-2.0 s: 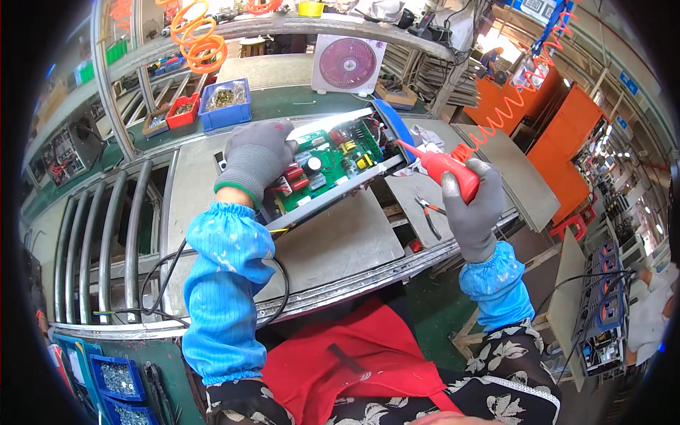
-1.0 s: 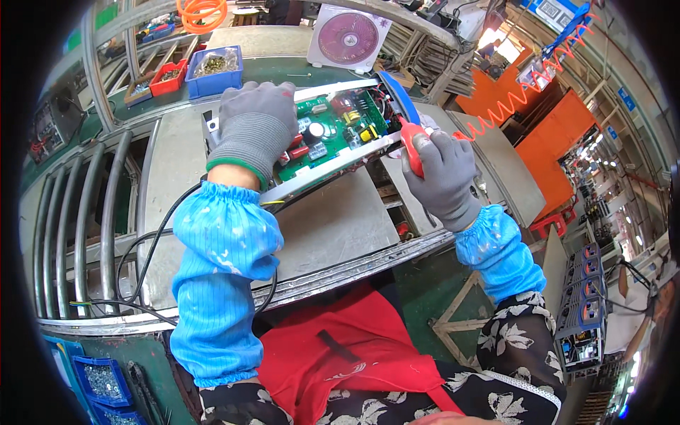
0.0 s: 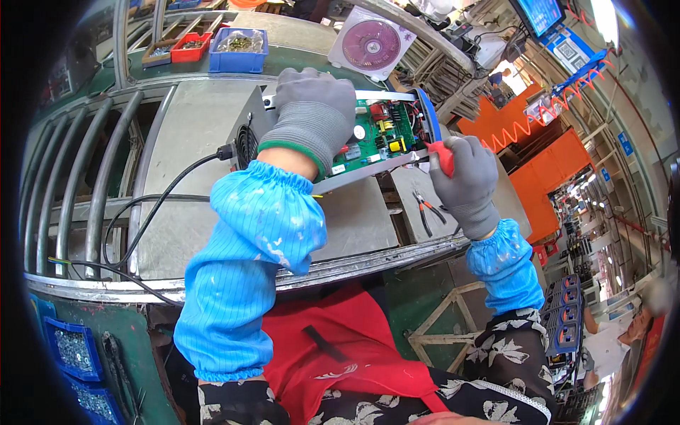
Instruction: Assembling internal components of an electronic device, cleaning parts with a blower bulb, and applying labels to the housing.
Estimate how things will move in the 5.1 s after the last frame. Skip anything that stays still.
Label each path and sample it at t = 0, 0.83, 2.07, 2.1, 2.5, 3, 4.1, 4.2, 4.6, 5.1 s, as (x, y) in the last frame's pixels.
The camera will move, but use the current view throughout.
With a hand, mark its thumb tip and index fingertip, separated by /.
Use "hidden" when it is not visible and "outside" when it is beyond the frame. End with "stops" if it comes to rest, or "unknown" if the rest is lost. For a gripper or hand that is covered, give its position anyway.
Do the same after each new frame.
red squeeze bottle with long nozzle: (442, 157) (451, 182) (379, 163) (378, 163) (377, 163) (379, 163) (374, 162) (374, 163) (378, 162) (411, 204)
open electronic device chassis with blue front panel: (340, 138) (320, 129) (308, 117) (308, 117) (308, 117) (308, 117) (308, 117) (308, 117) (308, 117) (316, 120)
left hand: (334, 107)/(333, 96) (295, 86)/(296, 68) (379, 159)/(375, 169) (378, 159)/(374, 168) (378, 159)/(374, 170) (378, 159)/(374, 170) (374, 159)/(372, 169) (373, 161)/(372, 170) (381, 159)/(375, 169) (323, 116)/(314, 103)
right hand: (436, 157)/(447, 141) (467, 184)/(466, 182) (388, 166)/(380, 179) (387, 166)/(379, 179) (385, 166)/(375, 179) (388, 165)/(382, 178) (385, 166)/(375, 176) (383, 167)/(375, 178) (388, 166)/(379, 178) (422, 210)/(401, 208)

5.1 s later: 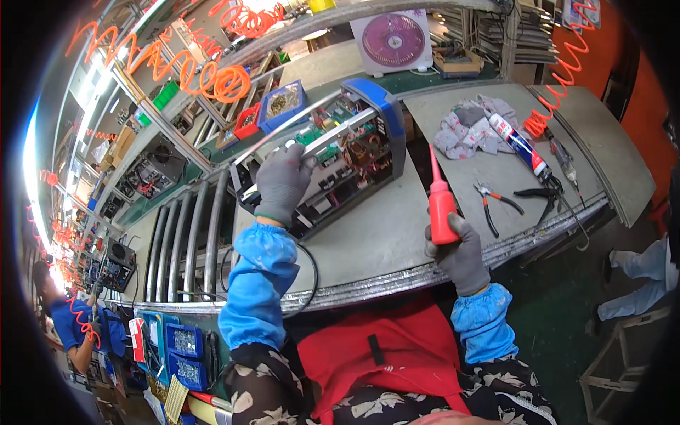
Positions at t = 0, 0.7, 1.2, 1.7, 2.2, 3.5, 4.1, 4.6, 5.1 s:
red squeeze bottle with long nozzle: (442, 209) (454, 231) (428, 203) (423, 199) (424, 199) (423, 200) (423, 190) (439, 197) (406, 201)
open electronic device chassis with blue front panel: (324, 159) (332, 189) (328, 181) (326, 181) (327, 180) (326, 185) (335, 181) (333, 185) (342, 185)
left hand: (313, 160)/(301, 154) (286, 170)/(281, 153) (285, 159)/(277, 145) (286, 157)/(276, 143) (285, 159)/(276, 145) (282, 170)/(273, 154) (298, 161)/(288, 148) (308, 155)/(296, 147) (315, 149)/(303, 142)
right hand: (454, 214)/(435, 216) (457, 244)/(472, 220) (428, 213)/(445, 193) (423, 208)/(440, 189) (422, 208)/(439, 188) (422, 213)/(437, 192) (424, 195)/(438, 178) (444, 201)/(455, 181) (408, 205)/(412, 189)

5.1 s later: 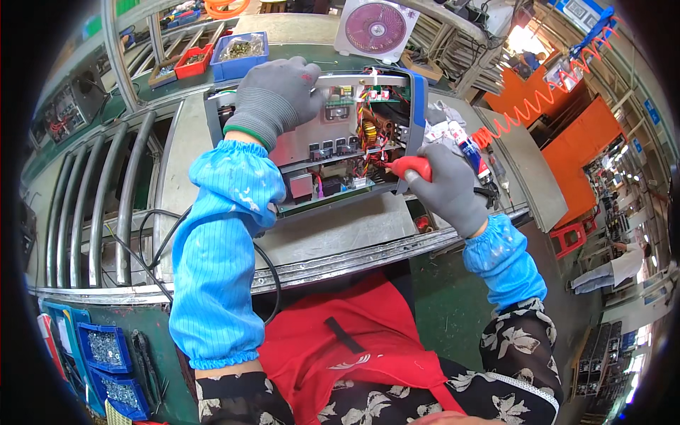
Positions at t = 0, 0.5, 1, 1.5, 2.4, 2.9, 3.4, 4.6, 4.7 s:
red squeeze bottle with long nozzle: (410, 168) (402, 159) (400, 159) (399, 160) (411, 177) (413, 182) (412, 185) (409, 197) (410, 197)
left hand: (325, 90)/(305, 80) (325, 87)/(303, 81) (326, 88)/(305, 79) (327, 88)/(308, 79) (311, 93)/(297, 80) (303, 95)/(293, 77) stops
right hand: (410, 172)/(420, 157) (402, 159)/(411, 147) (402, 159)/(408, 144) (398, 163)/(406, 150) (412, 182)/(421, 163) (413, 187)/(424, 169) (413, 190)/(425, 173) (410, 203)/(420, 183) (410, 204)/(421, 185)

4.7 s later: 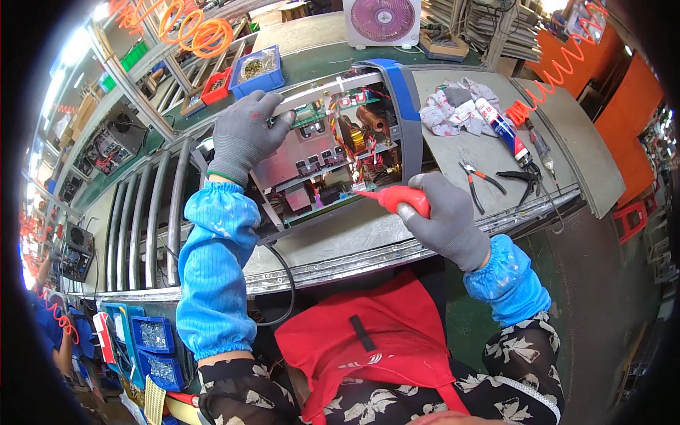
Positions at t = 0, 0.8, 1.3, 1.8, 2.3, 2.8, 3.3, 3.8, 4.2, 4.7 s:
red squeeze bottle with long nozzle: (403, 200) (405, 201) (417, 188) (387, 181) (383, 188) (383, 186) (385, 181) (379, 182) (380, 182) (394, 185)
right hand: (404, 206)/(413, 185) (407, 207)/(415, 185) (419, 195)/(430, 174) (389, 188)/(395, 167) (387, 199)/(389, 179) (387, 197)/(392, 179) (386, 189)/(393, 170) (382, 191)/(384, 171) (384, 191)/(386, 172) (398, 192)/(402, 170)

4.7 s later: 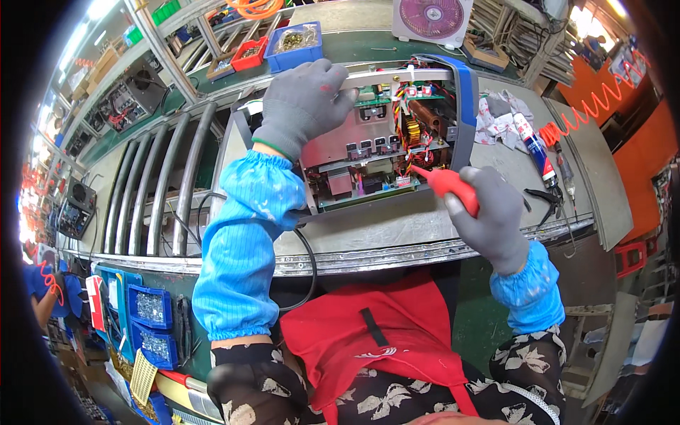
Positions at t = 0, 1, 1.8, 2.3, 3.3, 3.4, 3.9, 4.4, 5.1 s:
red squeeze bottle with long nozzle: (450, 188) (396, 167) (365, 154) (376, 151) (362, 165) (374, 165) (492, 172) (517, 154) (498, 74)
open electronic device chassis with blue front panel: (361, 136) (362, 136) (361, 139) (360, 139) (367, 135) (368, 134) (368, 136) (385, 158) (377, 131)
left hand: (351, 91)/(338, 80) (369, 90)/(354, 81) (365, 92)/(352, 82) (359, 96)/(349, 83) (351, 100)/(346, 85) (352, 101)/(347, 85) (345, 108)/(344, 90) (283, 107)/(279, 81) (291, 139)/(293, 150)
right hand: (452, 195)/(462, 175) (398, 168)/(405, 149) (363, 158)/(369, 141) (377, 157)/(382, 143) (368, 173)/(365, 159) (374, 173)/(373, 161) (522, 170)/(504, 165) (530, 166)/(511, 150) (508, 81)/(508, 74)

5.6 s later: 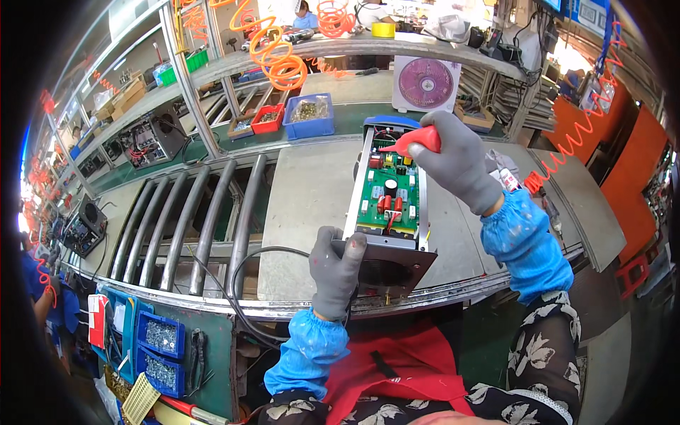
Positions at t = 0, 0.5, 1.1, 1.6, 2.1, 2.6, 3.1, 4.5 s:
red squeeze bottle with long nozzle: (419, 141) (440, 144) (469, 178) (458, 204) (433, 199) (427, 189) (410, 200) (439, 202)
open electronic device chassis with blue front panel: (391, 202) (388, 208) (388, 219) (401, 229) stops
left hand: (362, 234)/(344, 242) (374, 209)/(361, 202) (355, 267)/(354, 237) (363, 297)/(363, 258) (363, 300)/(362, 266) (365, 297)/(362, 260) (366, 288)/(363, 251) (368, 295)/(366, 258)
right hand: (414, 146)/(426, 124) (441, 145)/(453, 126) (467, 183)/(488, 152) (459, 211)/(478, 180) (441, 206)/(446, 175) (425, 191)/(435, 166) (411, 201)/(409, 180) (443, 208)/(449, 176)

